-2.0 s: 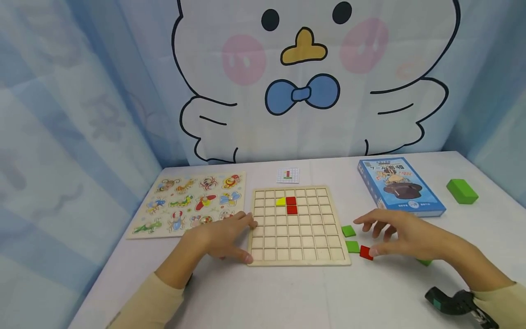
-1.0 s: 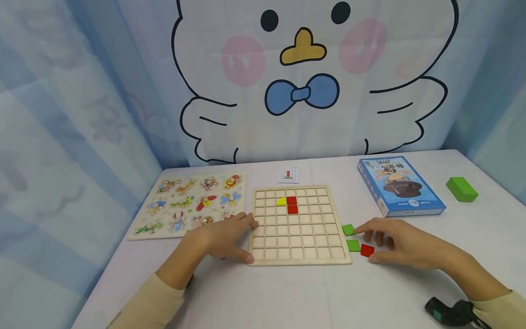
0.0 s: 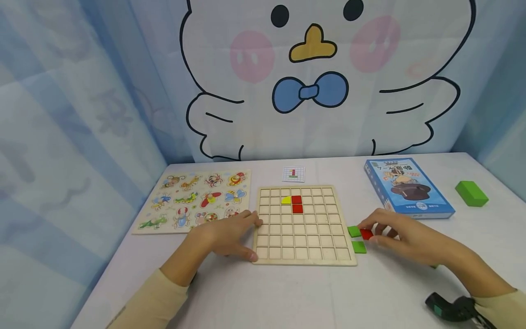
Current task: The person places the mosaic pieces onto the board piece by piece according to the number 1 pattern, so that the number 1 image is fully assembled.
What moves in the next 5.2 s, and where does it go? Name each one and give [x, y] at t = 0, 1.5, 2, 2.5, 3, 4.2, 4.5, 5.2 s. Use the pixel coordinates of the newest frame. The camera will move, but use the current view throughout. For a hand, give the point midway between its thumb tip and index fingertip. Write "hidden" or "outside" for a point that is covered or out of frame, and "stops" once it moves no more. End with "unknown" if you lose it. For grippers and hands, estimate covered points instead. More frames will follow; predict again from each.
red square mosaic tile: [367, 234] [337, 205] [328, 201] [313, 200] [304, 206] [298, 217] stops
right hand: [364, 233] [338, 207] [329, 203] [315, 202] [304, 206] [297, 216] [299, 216] [316, 217]

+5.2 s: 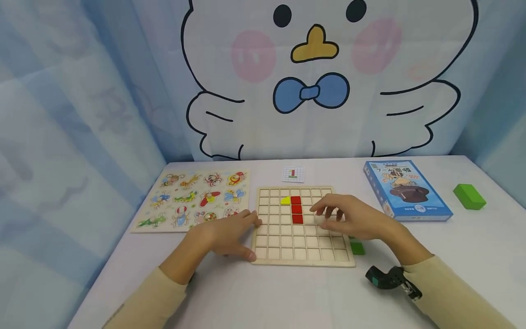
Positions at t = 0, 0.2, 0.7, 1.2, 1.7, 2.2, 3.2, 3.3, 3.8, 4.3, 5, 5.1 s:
green square mosaic tile: [431, 262] [431, 262] [431, 262] [431, 262] [431, 262] [431, 262] [431, 262] [431, 262] [431, 262] [429, 258] [396, 230] [391, 226]
right hand: [315, 218] [325, 220] [349, 228] [371, 238] [390, 243] [401, 246] [411, 255] [414, 254] [421, 259] [421, 258] [392, 229] [388, 225]

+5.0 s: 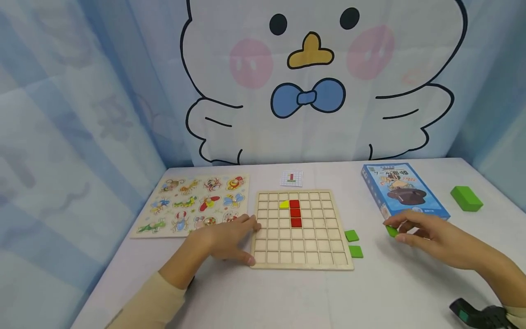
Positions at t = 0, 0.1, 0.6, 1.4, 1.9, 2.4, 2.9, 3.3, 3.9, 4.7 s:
green square mosaic tile: [393, 231] [388, 227] [364, 218] [331, 206] [312, 209] [294, 216] [286, 223] [283, 230] stops
right hand: [389, 230] [385, 227] [363, 219] [331, 208] [312, 210] [294, 215] [285, 223] [281, 229] [284, 231] [297, 227]

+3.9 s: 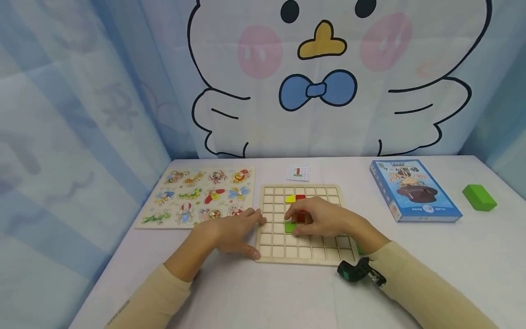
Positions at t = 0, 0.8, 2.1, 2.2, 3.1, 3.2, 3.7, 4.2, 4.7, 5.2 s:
green square mosaic tile: [361, 233] [361, 233] [361, 233] [361, 233] [361, 233] [361, 233] [361, 233] [361, 233] [362, 231] [355, 219]
right hand: [290, 226] [304, 223] [345, 220] [349, 221] [367, 223] [365, 224] [360, 229] [358, 229] [359, 224] [354, 216]

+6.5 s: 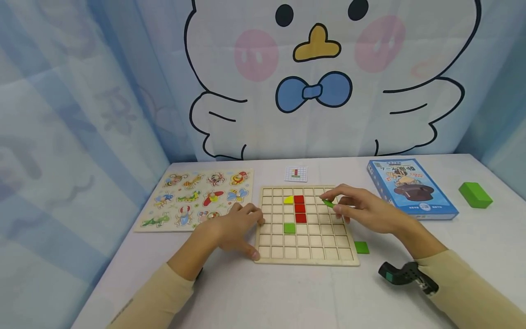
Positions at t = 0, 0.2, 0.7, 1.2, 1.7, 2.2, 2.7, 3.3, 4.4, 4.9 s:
green square mosaic tile: [329, 204] [324, 205] [315, 209] [307, 218] [302, 225] stops
right hand: [328, 205] [324, 205] [316, 208] [306, 218] [300, 224] [300, 225] [300, 225] [311, 220] [343, 227] [354, 225]

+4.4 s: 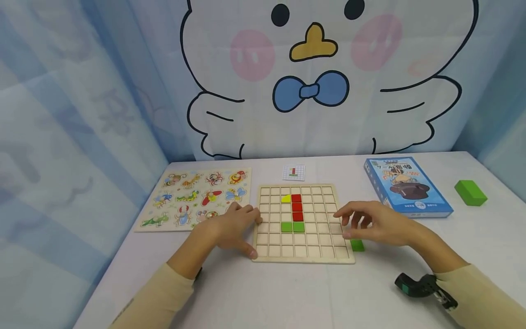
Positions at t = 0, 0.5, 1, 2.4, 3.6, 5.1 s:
green square mosaic tile: [358, 245] [358, 245] [358, 245] [358, 241] [347, 220] [317, 209]
right hand: [339, 226] [350, 224] [355, 228] [352, 236] [345, 217] [317, 211]

